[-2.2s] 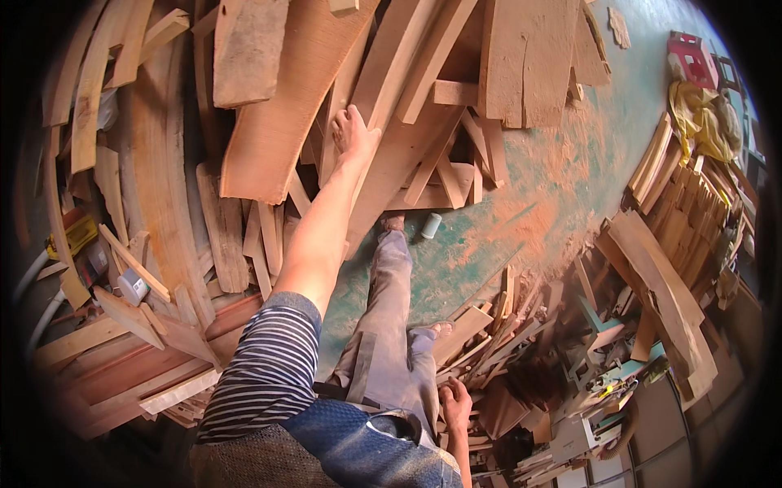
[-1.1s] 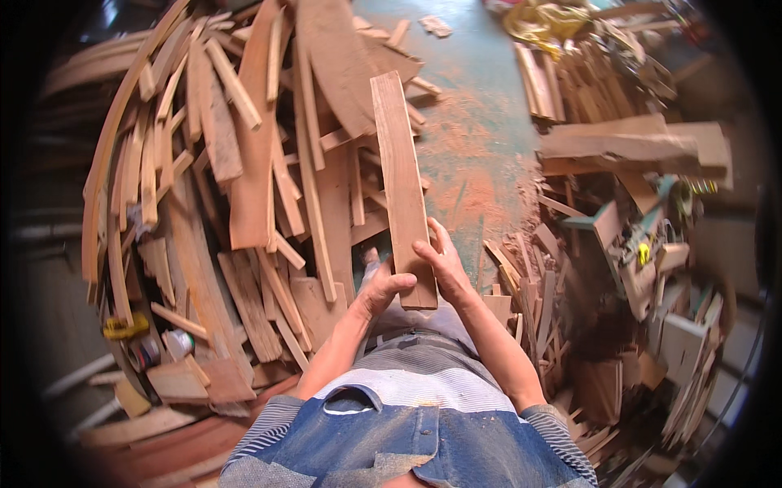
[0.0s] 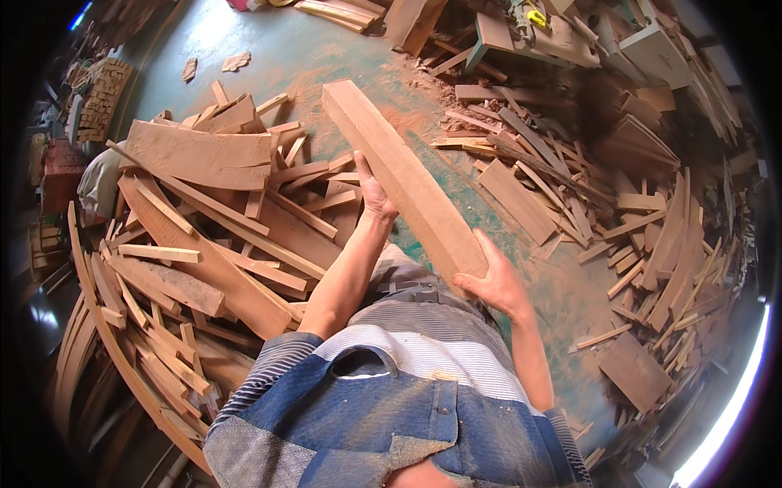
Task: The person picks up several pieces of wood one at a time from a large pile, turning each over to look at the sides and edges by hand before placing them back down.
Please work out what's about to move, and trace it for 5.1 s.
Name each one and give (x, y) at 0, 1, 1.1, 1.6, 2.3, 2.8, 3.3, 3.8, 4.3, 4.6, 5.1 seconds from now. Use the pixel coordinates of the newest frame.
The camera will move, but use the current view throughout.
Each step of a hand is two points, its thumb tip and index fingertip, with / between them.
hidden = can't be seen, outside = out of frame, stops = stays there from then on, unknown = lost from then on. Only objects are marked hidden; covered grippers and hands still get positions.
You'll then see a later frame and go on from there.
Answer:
short thick wooden block: (403, 181) (589, 245) (652, 258) (672, 215) hidden hidden hidden hidden hidden hidden hidden
wide reddish-brown plank: (208, 262) (208, 262) (208, 262) (208, 262) (208, 262) (208, 262) (208, 262) (208, 262) (191, 294) (202, 269) (195, 236)
left hand: (358, 151)/(393, 140) (367, 260)/(359, 262) (374, 253)/(365, 250) (404, 255)/(396, 254) (412, 349)/(409, 353) (307, 291)/(311, 298) (340, 296)/(341, 298) (343, 332)/(344, 339) (284, 326)/(277, 338) (297, 291)/(305, 295) (293, 253)/(300, 246)
right hand: (454, 280)/(479, 231) (595, 271)/(586, 263) (660, 297)/(656, 291) (636, 278)/(632, 282) (493, 231)/(486, 219) (508, 232)/(505, 221) (464, 201)/(465, 197) (451, 169)/(448, 161) (477, 183)/(474, 171) (453, 209)/(451, 197) (365, 205)/(364, 217)

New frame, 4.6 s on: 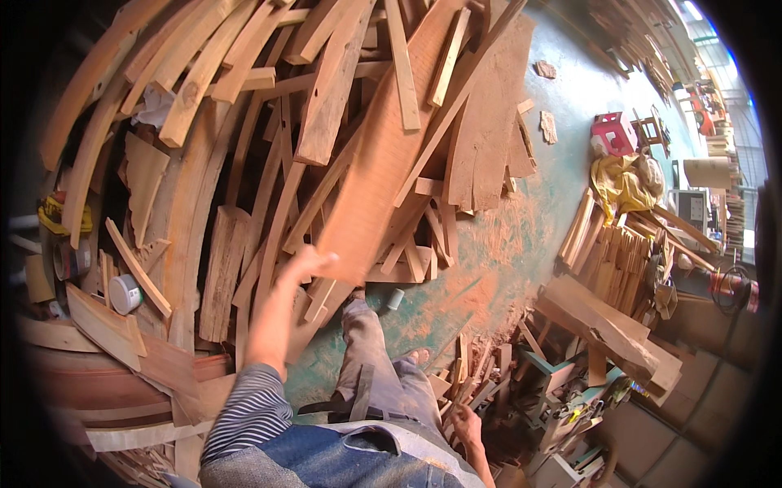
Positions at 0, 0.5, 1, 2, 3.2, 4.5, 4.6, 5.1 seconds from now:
wide reddish-brown plank: (385, 149) (476, 207) (484, 350) (485, 345) (408, 293) (242, 405) (222, 397) (137, 363)
left hand: (335, 259)/(324, 259) (433, 329)/(435, 324) (438, 424)/(438, 412) (473, 261)/(469, 255) (417, 383)/(424, 364) (259, 410)/(261, 391) (244, 405)/(246, 389) (125, 389)/(123, 379)
right hand: (453, 416)/(457, 406) (476, 384)/(456, 371) (469, 428)/(465, 421) (462, 472)/(469, 465) (488, 433)/(480, 423) (472, 402)/(461, 389) (457, 400)/(444, 389) (261, 395)/(253, 395)

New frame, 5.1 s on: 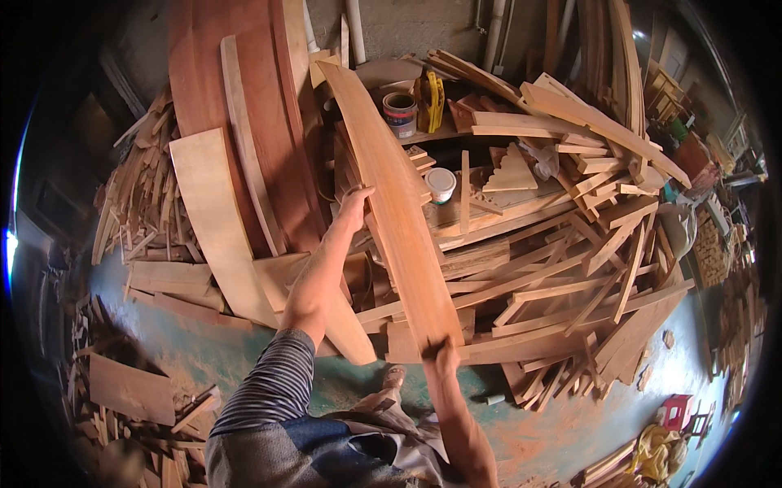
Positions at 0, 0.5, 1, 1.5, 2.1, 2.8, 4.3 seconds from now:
wide reddish-brown plank: (393, 207) (381, 184) stops
long pale yellow wood strip: (568, 285) (568, 285) (568, 285) (568, 285) (568, 285) (568, 285) (583, 298)
left hand: (377, 194)/(378, 191) (357, 362)/(356, 366) (386, 340)/(383, 339) (479, 362)/(480, 342) (512, 342)/(511, 333) (480, 356)/(480, 336) (550, 310)/(546, 303)
right hand: (450, 336)/(444, 329) (459, 444)/(462, 442) (424, 486)/(424, 485) outside (484, 474)/(482, 475) outside (467, 469)/(464, 469)

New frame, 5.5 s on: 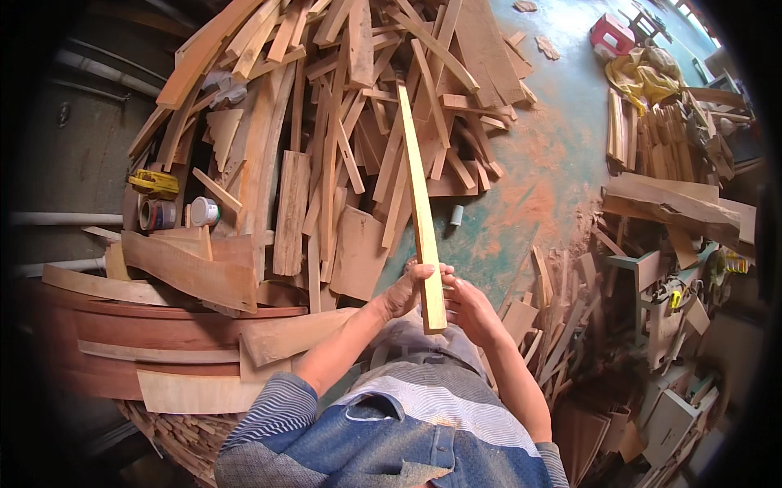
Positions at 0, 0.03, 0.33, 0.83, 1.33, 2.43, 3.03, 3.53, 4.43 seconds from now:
long pale yellow wood strip: (419, 201) (419, 201) (413, 194) (443, 223) (457, 247) (570, 271) (571, 248) (552, 243) (550, 256)
left hand: (431, 269)/(445, 267) (430, 270)/(444, 267) (420, 248)/(435, 253) (450, 215)/(456, 223) (474, 291)/(477, 290) (347, 274)/(341, 274) (382, 226)/(362, 212) (384, 213)/(377, 205) (386, 226)/(373, 211)
right hand: (458, 282)/(440, 278) (453, 280)/(435, 276) (418, 274)/(415, 270) (474, 357)/(478, 336) (475, 431)/(500, 410) (508, 350)/(508, 353) (533, 317)/(544, 320) (511, 284)/(513, 285) (527, 293)/(517, 282)

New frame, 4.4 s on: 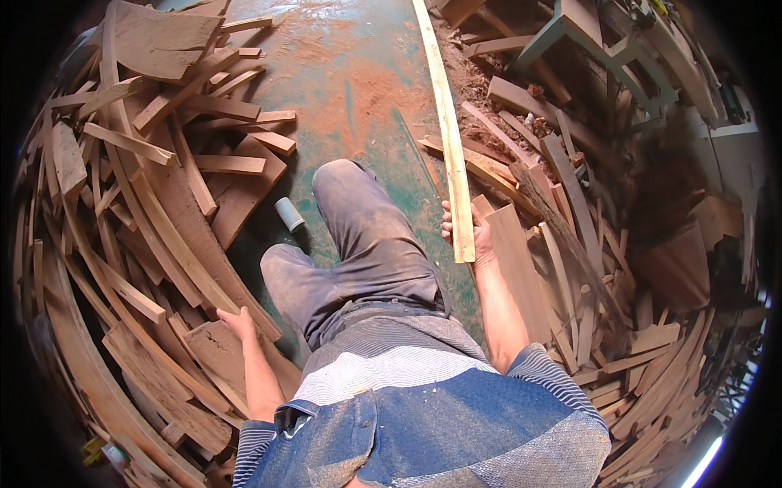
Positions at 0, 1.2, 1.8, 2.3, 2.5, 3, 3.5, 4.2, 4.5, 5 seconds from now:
long pale yellow wood strip: (446, 122) (454, 130) (449, 111) (429, 112) (428, 113) (428, 118) (425, 121) (426, 112) (427, 111) (443, 106)
right hand: (473, 203)/(444, 204) (473, 213)/(454, 213) (474, 212)/(449, 213) (443, 219)/(438, 227) (441, 222)/(438, 229) (436, 224)/(434, 228) (428, 235)/(442, 223) (434, 240)/(449, 227) (435, 237)/(451, 225) (458, 243)/(465, 236)

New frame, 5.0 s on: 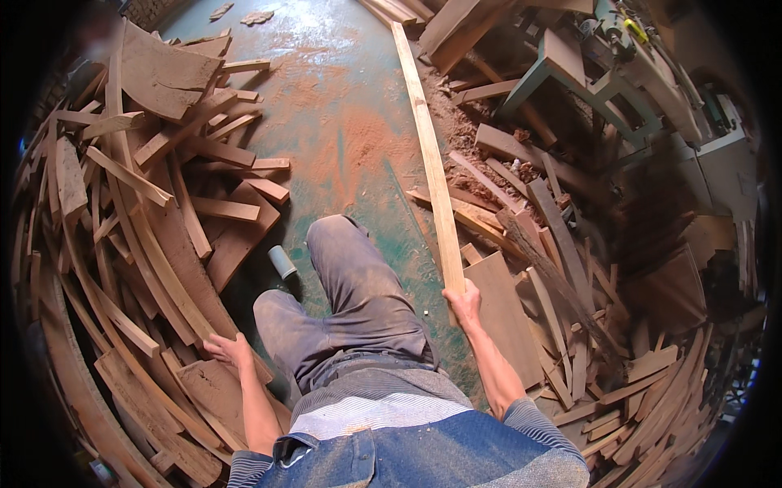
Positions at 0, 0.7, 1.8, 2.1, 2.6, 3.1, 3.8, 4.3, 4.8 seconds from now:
long pale yellow wood strip: (430, 156) (561, 122) hidden hidden hidden hidden hidden hidden hidden
long tan wood strip: (149, 238) hidden hidden hidden (140, 303) (120, 285) (114, 311) (172, 286) (179, 291)
left hand: (236, 336)/(209, 334) (324, 280)/(315, 262) (310, 257)/(305, 244) (261, 321)/(252, 311) (240, 379)/(220, 384) (237, 371)/(227, 375) (257, 324)/(274, 311) (215, 230)/(241, 221) (246, 230)/(270, 221)
right hand: (446, 291)/(453, 284) (493, 305)/(507, 293) (646, 385)/(652, 389) (351, 245)/(354, 227) (302, 267)/(292, 256) (301, 268)/(291, 260) (277, 324)/(280, 321) (452, 341)/(434, 340) (497, 371)/(495, 348)

